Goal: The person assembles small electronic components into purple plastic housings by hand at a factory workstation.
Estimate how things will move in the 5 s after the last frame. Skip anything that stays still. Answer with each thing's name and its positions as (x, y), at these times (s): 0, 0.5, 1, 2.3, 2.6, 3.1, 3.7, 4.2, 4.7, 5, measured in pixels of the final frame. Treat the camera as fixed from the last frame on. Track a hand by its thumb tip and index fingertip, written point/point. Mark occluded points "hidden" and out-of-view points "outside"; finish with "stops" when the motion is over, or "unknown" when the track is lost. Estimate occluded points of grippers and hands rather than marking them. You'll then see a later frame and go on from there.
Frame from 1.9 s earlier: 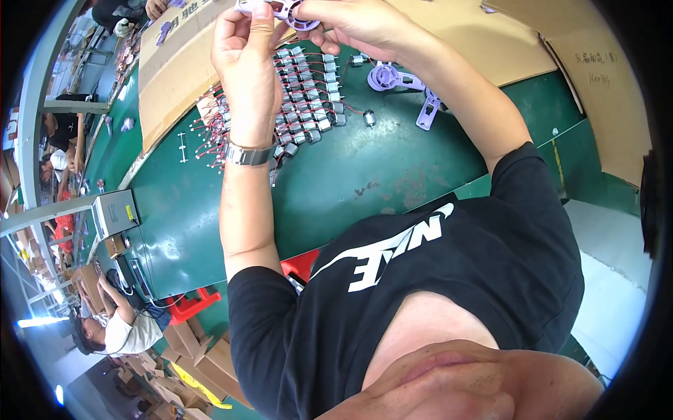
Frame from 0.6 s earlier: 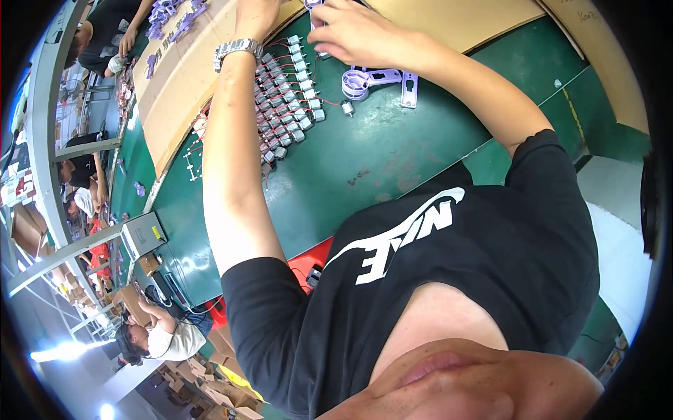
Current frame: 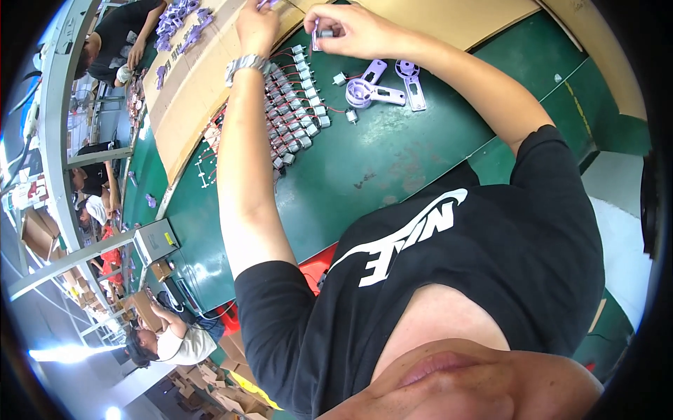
purple plastic housing: (267, 4) (278, 44) (287, 50) (290, 48) (290, 48) (299, 54) (302, 53) (297, 52) (304, 49) (310, 48)
small wired motor: (325, 34) (330, 15) hidden (316, 28) (302, 41) (308, 48) (309, 46) (301, 49) (307, 48) (316, 47)
left hand: (270, 9)/(266, 6) (269, 52)/(273, 45) (286, 59)/(284, 44) (285, 61)/(280, 45) (289, 60)/(281, 43) (297, 63)/(292, 47) (303, 64)/(298, 47) (296, 60)/(290, 42) (294, 61)/(294, 40) (301, 62)/(301, 43)
right hand: (319, 46)/(312, 35) (310, 25)/(313, 25) (314, 41)/(317, 34) (315, 37)/(300, 11) (316, 39)/(304, 25) (321, 53)/(314, 35) (320, 48)/(312, 32) (317, 45)/(304, 33) (316, 48)/(301, 37) (321, 50)/(305, 50)

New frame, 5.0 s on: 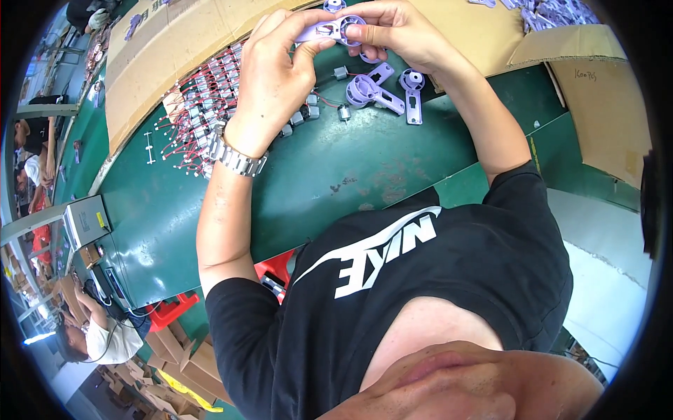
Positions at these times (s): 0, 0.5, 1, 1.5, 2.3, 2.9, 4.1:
purple plastic housing: hidden hidden hidden hidden hidden (281, 11) (304, 30)
small wired motor: (341, 72) (341, 72) (341, 72) (341, 72) (349, 47) (356, 25) hidden
left hand: (317, 42)/(326, 22) (318, 41)/(320, 21) (311, 39)/(315, 17) outside outside (256, 13)/(265, 23) (271, 24)/(281, 34)
right hand: (345, 36)/(325, 31) (335, 37)/(324, 29) (338, 25)/(323, 24) (350, 59)/(353, 40) (328, 80)/(327, 65) (338, 28)/(332, 22) (359, 23)/(345, 16)

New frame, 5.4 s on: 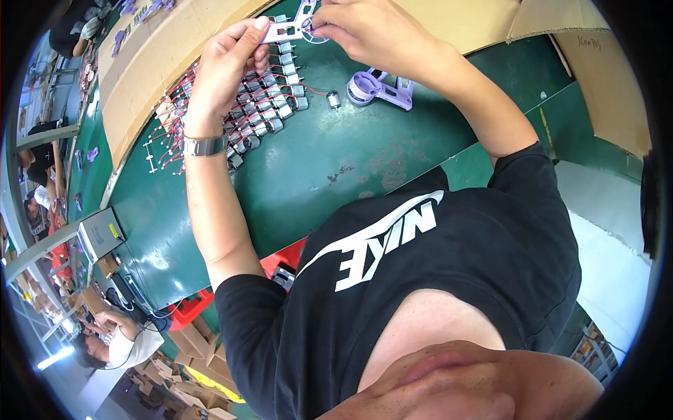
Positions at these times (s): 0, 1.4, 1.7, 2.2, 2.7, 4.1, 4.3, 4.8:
purple plastic housing: (294, 30) (292, 24) (298, 21) (291, 21) (286, 23) (300, 23) (304, 20) (295, 20)
small wired motor: hidden hidden hidden (317, 11) (305, 17) (319, 18) (322, 16) (315, 14)
left hand: (264, 23)/(278, 30) (259, 17)/(275, 26) (270, 16)/(283, 24) (266, 16)/(273, 23) (272, 16)/(279, 23) (279, 15)/(284, 21) (282, 15)/(288, 21) (271, 14)/(281, 22)
right hand: (326, 30)/(328, 26) (321, 12)/(322, 9) (322, 12)/(322, 9) (322, 28)/outside (325, 19)/(315, 2) (321, 22)/(300, 14) (313, 19)/(307, 14) (315, 23)/(302, 17)

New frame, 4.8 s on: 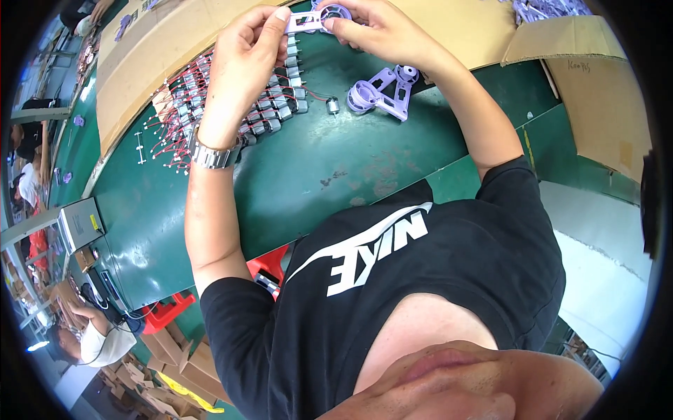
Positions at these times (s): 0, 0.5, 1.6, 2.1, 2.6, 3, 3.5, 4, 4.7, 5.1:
purple plastic housing: (318, 20) outside (158, 28) stops
purple plastic housing: hidden (326, 13) outside (295, 23) (305, 25) (307, 28) (310, 28) (302, 28) (308, 39) (306, 37)
small wired motor: (334, 18) outside (163, 17) stops
small wired motor: (332, 105) (332, 105) (365, 12) hidden hidden hidden (342, 42) (326, 21) (322, 30) (319, 31)
left hand: (288, 13)/(294, 23) outside (292, 9)/(283, 0) (272, 18)/(279, 35) (284, 19)/(291, 37) (286, 21)/(294, 40) (288, 23)/(294, 36) (286, 23)/(292, 29) (296, 30)/(296, 38) (295, 29)/(290, 44)
right hand: (329, 28)/(317, 20) (326, 21)/(319, 11) (335, 18)/(329, 11) (334, 17)/(329, 10) (338, 24)/(342, 25) (339, 26)/(343, 28) (327, 42)/(325, 4) (335, 31)/(325, 13) (333, 32)/(326, 17) (332, 39)/(333, 23)

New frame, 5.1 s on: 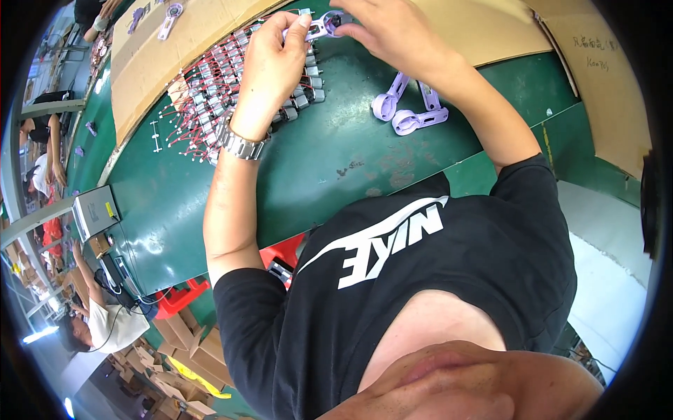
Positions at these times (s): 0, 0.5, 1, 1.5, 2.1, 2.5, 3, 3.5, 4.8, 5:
purple plastic housing: (321, 27) (322, 34) (317, 31) (322, 18) (331, 26) (323, 21) (324, 17) outside hidden hidden
small wired motor: (333, 21) (336, 29) (332, 29) (337, 15) (347, 23) (338, 18) (341, 11) hidden hidden hidden
left hand: (309, 19)/(305, 34) (314, 26)/(311, 39) (304, 19)/(300, 34) (302, 13)/(309, 20) (316, 18)/(318, 30) (302, 14)/(311, 25) (309, 16)/(317, 20) outside (224, 10)/(234, 1) (223, 15)/(234, 6)
right hand: (347, 29)/(348, 13) (353, 33)/(356, 26) (346, 33)/(338, 19) (337, 17)/(330, 3) (339, 24)/(326, 24) (336, 21)/(326, 22) (334, 11)/(324, 12) (355, 14)/(346, 3) (322, 107)/(311, 86) (326, 86)/(314, 73)

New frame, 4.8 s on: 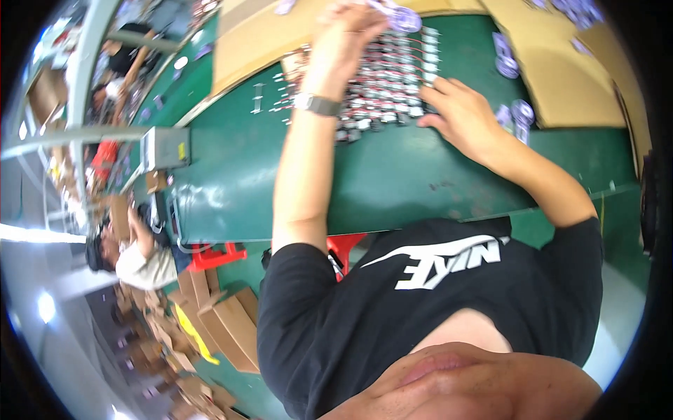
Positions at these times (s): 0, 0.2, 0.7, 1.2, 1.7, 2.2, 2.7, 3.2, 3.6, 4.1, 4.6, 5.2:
purple plastic housing: (393, 15) (393, 14) (389, 23) (392, 11) (382, 5) (390, 9) (396, 14) (397, 13) (403, 14) (387, 5) (388, 6) (417, 18)
small wired motor: hidden (429, 93) (450, 55) (460, 23) (455, 14) (455, 16) (452, 26) (449, 36) (449, 30) (450, 24) (431, 17) (438, 22)
left hand: (363, 4)/outside (363, 8)/(373, 2) (371, 15)/(366, 9) (374, 3)/outside outside (369, 2)/outside (380, 8)/outside (383, 9)/outside (394, 13)/outside (371, 2)/outside (378, 1)/outside (420, 19)/(402, 1)
right hand: (430, 119)/(426, 97) (439, 101)/(431, 87) (452, 60)/(456, 56) (458, 21)/(449, 31) (441, 9)/(446, 8) (443, 11)/(449, 17) (444, 20)/(446, 21) (436, 28)/(435, 24) (434, 25)/(427, 18) (442, 31)/(424, 2) (433, 9)/(424, 9) (442, 26)/(442, 19)

